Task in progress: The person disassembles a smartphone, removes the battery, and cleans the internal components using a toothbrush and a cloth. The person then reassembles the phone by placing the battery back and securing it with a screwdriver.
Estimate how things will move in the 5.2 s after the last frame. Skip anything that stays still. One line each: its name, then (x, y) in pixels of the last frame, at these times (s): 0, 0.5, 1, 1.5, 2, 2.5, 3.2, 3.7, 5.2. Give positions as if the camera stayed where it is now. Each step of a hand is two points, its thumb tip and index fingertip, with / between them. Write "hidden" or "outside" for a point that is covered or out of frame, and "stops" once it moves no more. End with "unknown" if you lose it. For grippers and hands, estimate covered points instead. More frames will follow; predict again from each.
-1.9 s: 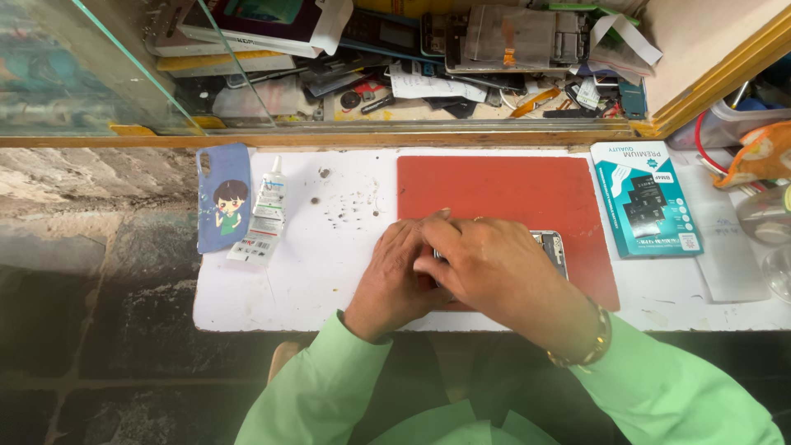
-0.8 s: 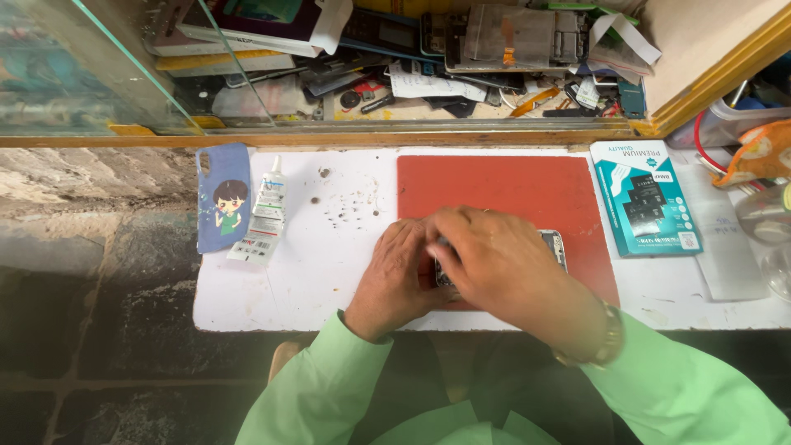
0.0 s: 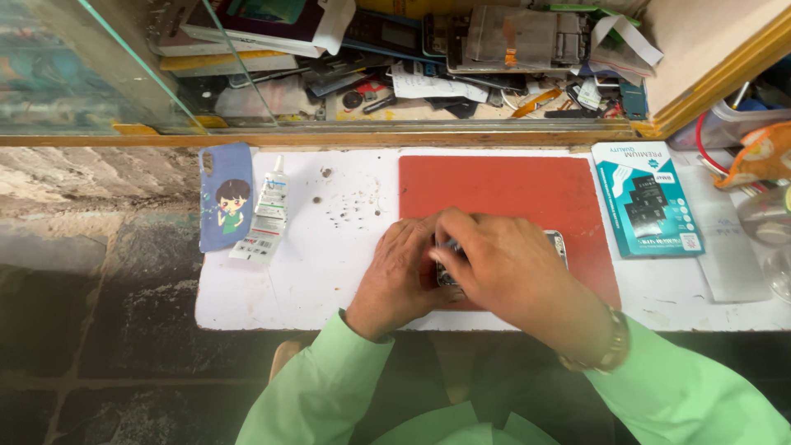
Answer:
silver precision screwdriver: hidden hidden (487, 249) (594, 228) (612, 236) stops
black motherboard cover plate: (449, 262) (449, 262) (449, 262) (449, 262) (449, 262) (449, 262) (449, 262) (458, 258) (311, 242)
left hand: (457, 293)/(445, 218) (422, 277)/(439, 228) (440, 266)/(440, 243) (372, 217)/(365, 216) (340, 217)/(336, 216) (343, 217)/(334, 208) (461, 300)/(454, 225) (462, 303)/(457, 228) (320, 224)/(314, 200)
right hand: (436, 261)/(446, 243) (473, 281)/(463, 270) (495, 266)/(501, 253) (592, 241)/(614, 233) (606, 247)/(623, 257) (608, 246)/(622, 245) (512, 284)/(478, 254) (511, 280)/(478, 254) (593, 317)/(566, 294)

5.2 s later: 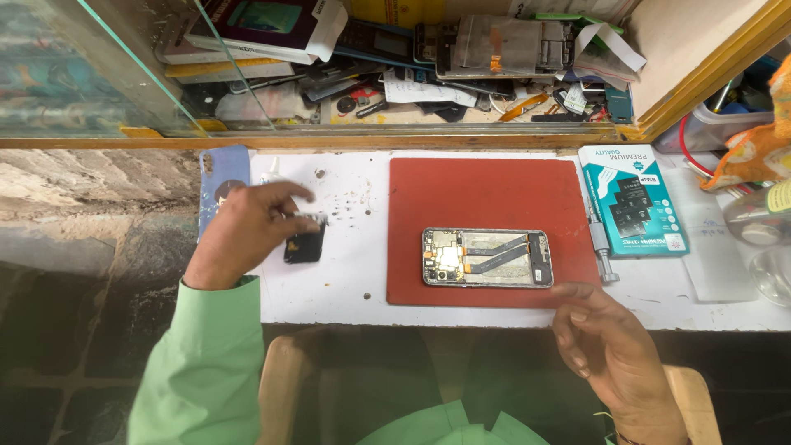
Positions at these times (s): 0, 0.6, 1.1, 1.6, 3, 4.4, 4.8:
opened smartphone: (487, 257) (487, 257) (487, 257) (483, 256) (509, 235) (502, 233) (500, 233)
black motherboard cover plate: (304, 240) (309, 265) (321, 254) (307, 256) stops
left hand: (314, 224)/(310, 201) (315, 274)/(316, 251) (332, 263)/(339, 244) (434, 292)/(435, 224) (479, 198)/(481, 162) (474, 191)/(475, 161) (472, 193)/(476, 159)
right hand: (582, 317)/(556, 295) (587, 316)/(565, 301) (553, 314)/(558, 284) (475, 292)/(470, 229) (559, 209)/(483, 202) (548, 208)/(478, 203) (553, 212)/(479, 203)

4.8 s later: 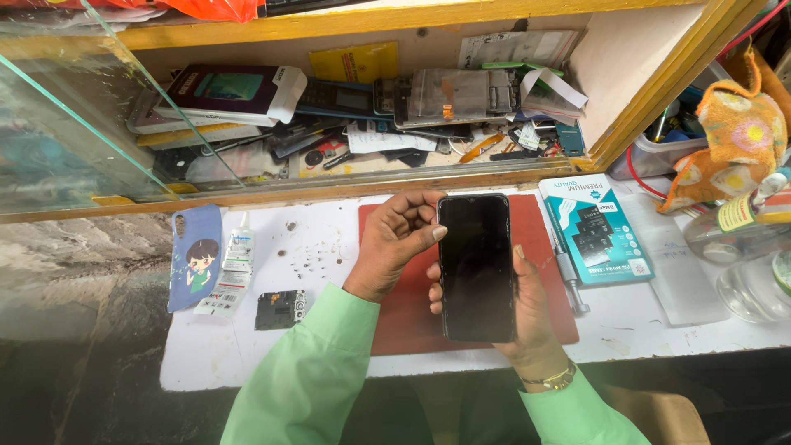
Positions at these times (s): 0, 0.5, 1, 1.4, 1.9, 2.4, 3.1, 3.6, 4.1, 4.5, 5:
opened smartphone: (476, 267) (460, 261) (461, 296) (459, 296) stops
left hand: (441, 232)/(443, 198) (418, 232)/(427, 212) (419, 324)/(411, 266) (421, 336)/(407, 273) (421, 345)/(408, 270) (422, 349)/(406, 285) stops
right hand: (521, 244)/(450, 240) (477, 314)/(469, 241) (455, 338)/(467, 239) (518, 295)/(529, 259) (502, 309)/(521, 285) (500, 298)/(513, 283) (502, 297)/(512, 287) (514, 295)/(522, 285) (522, 296)/(528, 285) (520, 300)/(529, 278) (522, 308)/(526, 274)

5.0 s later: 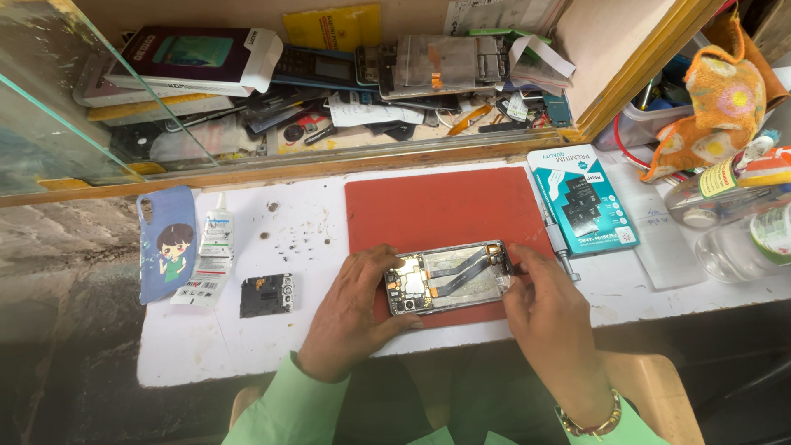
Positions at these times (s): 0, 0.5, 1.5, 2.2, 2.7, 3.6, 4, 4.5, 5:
narrow black loudspeaker module: (509, 265) (506, 262) (506, 264) (439, 258) (248, 214) (256, 189) (298, 206) (341, 270) (190, 243)
left hand: (418, 325)/(396, 263) (521, 334)/(494, 257) (473, 293)/(458, 253) (436, 257)/(423, 228) (257, 215)/(232, 201) (254, 186)/(233, 181) (291, 203)/(280, 197) (341, 267)/(328, 252) (183, 245)/(182, 229)
right hand: (513, 281)/(517, 247) (521, 279)/(516, 259) (522, 285)/(519, 264) (469, 303)/(468, 276) (488, 314)/(485, 296) (524, 332)/(518, 317) (514, 326)/(505, 303) (365, 267)/(353, 274) (316, 197)/(318, 203)

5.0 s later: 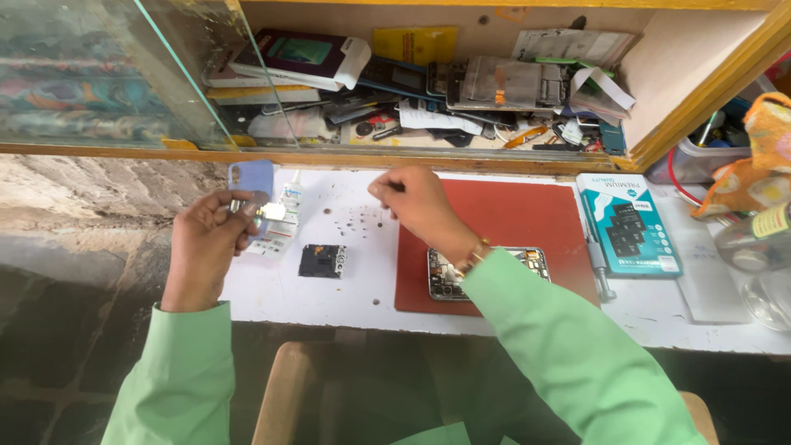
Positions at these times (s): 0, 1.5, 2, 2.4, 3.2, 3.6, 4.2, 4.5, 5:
narrow black loudspeaker module: (260, 210) (277, 287) stops
left hand: (253, 212)/(253, 199) (442, 315)/(434, 241) (440, 315)/(432, 247) (440, 315)/(432, 248) (440, 315)/(431, 247) (440, 315)/(432, 247) (438, 314)/(433, 247) (438, 315)/(432, 249) (445, 285)/(449, 221)
right hand: (371, 189)/(371, 195) (572, 312)/(571, 295) (546, 293)/(530, 259) (542, 292)/(529, 257) (549, 299)/(531, 268) (545, 297)/(525, 265) (566, 299)/(549, 262) (558, 290)/(564, 270) (485, 304)/(511, 225)

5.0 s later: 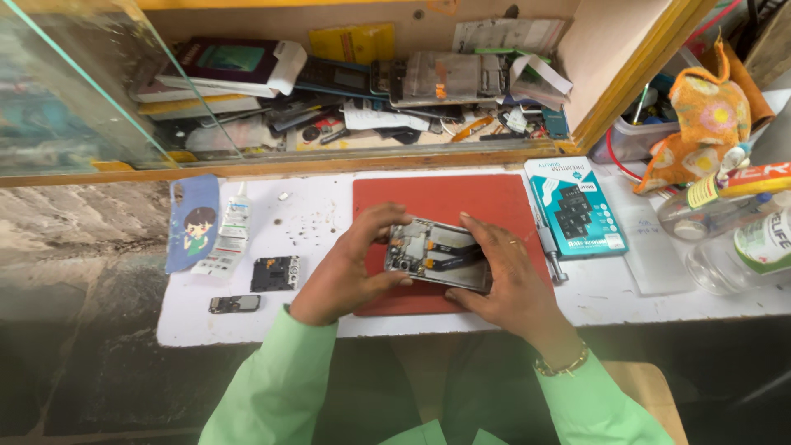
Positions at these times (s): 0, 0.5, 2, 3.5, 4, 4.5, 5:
opened smartphone: (439, 253) (442, 208) (433, 224) (435, 268) (432, 275) (433, 291) (435, 286)
left hand: (407, 283)/(404, 219) (395, 160)/(441, 151) (376, 165)/(434, 156) (404, 307)/(375, 242) (398, 314)/(374, 247) stops
right hand: (450, 297)/(467, 217) (415, 248)/(482, 191) (429, 267)/(464, 207) (475, 286)/(465, 247) (749, 65)/(724, 49) (647, 50)/(629, 47) (638, 52)/(626, 50)

